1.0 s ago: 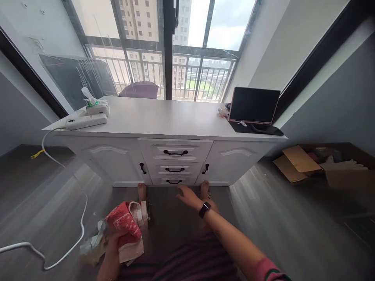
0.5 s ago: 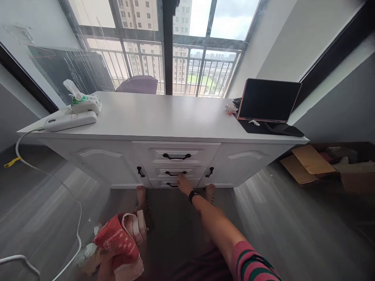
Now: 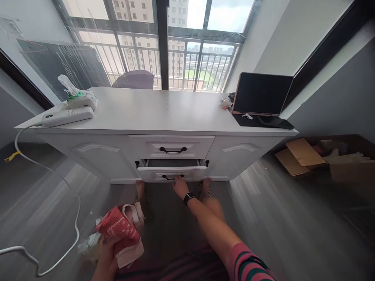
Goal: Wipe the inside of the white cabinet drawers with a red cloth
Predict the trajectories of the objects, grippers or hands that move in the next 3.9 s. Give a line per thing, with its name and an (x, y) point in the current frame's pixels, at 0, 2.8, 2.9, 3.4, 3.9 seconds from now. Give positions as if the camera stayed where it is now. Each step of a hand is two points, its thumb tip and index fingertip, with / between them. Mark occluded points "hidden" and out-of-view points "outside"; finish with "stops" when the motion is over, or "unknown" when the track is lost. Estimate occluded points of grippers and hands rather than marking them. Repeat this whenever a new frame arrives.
red and white cloth: (122, 231) (170, 175) (167, 169) (162, 172) (161, 187)
white drawer with black handle: (172, 172) (177, 190) stops
left hand: (125, 231)/(123, 221) (165, 181)/(172, 182) (164, 171)/(167, 173) (161, 175)/(160, 171) (155, 190)/(158, 187)
right hand: (174, 183)/(173, 178) (173, 214)/(168, 206) (172, 217)/(168, 212) (173, 214)/(169, 213) (177, 218)/(174, 210)

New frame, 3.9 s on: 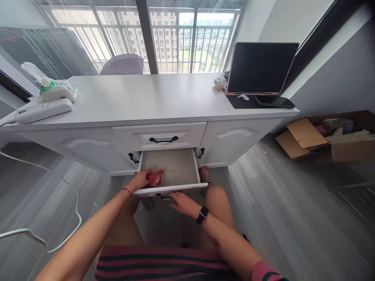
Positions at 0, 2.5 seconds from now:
right hand: (171, 206)/(168, 198) (197, 169)/(196, 173)

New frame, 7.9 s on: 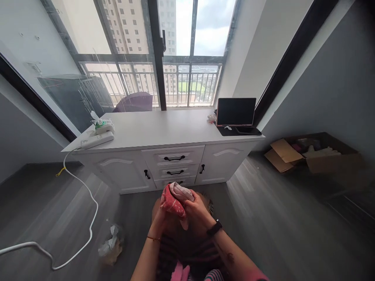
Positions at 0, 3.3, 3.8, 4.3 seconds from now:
red and white cloth: (176, 201) hidden (184, 218) (193, 160)
white drawer with black handle: (174, 156) (175, 166) (177, 172) (179, 180)
right hand: (183, 201)/(183, 192) (176, 176)/(174, 169) unknown

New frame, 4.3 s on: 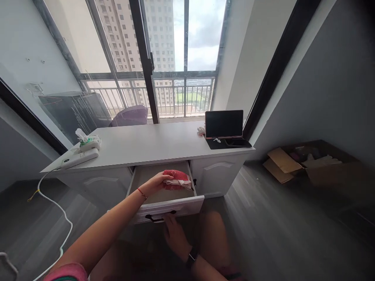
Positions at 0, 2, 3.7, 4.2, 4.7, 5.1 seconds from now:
red and white cloth: (176, 180) (165, 199) (150, 199) (136, 180) (110, 225) (160, 207)
left hand: (175, 179)/(180, 176) (156, 205)/(164, 202) (143, 204)/(145, 201) (128, 197)/(132, 190) (130, 226)/(125, 228) (164, 216)/(162, 212)
right hand: (168, 229)/(161, 217) (168, 229)/(161, 220) (169, 228)/(161, 217) (180, 224)/(175, 217) (199, 200)/(195, 196) (200, 198)/(195, 197)

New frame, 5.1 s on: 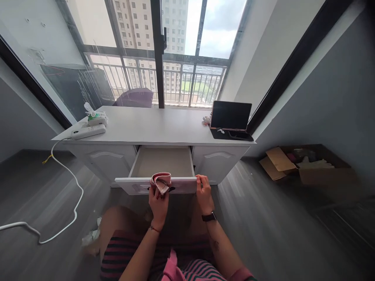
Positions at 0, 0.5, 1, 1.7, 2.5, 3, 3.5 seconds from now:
red and white cloth: (161, 183) (191, 191) (141, 195) (152, 183) (133, 198) (119, 208) hidden
white drawer with black handle: (160, 176) (160, 176) (160, 176) (160, 176) (160, 176) (161, 179) (163, 161)
left hand: (165, 190)/(163, 187) (188, 197)/(191, 191) (144, 201)/(144, 194) (161, 187)/(158, 185) unknown
right hand: (199, 178)/(195, 177) (205, 178)/(196, 177) (202, 179)/(195, 178) (200, 178)/(195, 178) (195, 185)/(198, 178) (163, 194)/(159, 191) (165, 166)/(162, 165)

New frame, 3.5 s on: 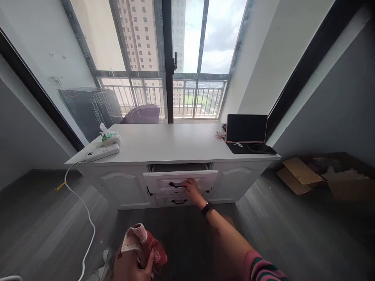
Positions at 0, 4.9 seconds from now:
white drawer with black handle: (180, 180) (180, 172)
right hand: (183, 186)/(180, 186) (197, 224)/(191, 218)

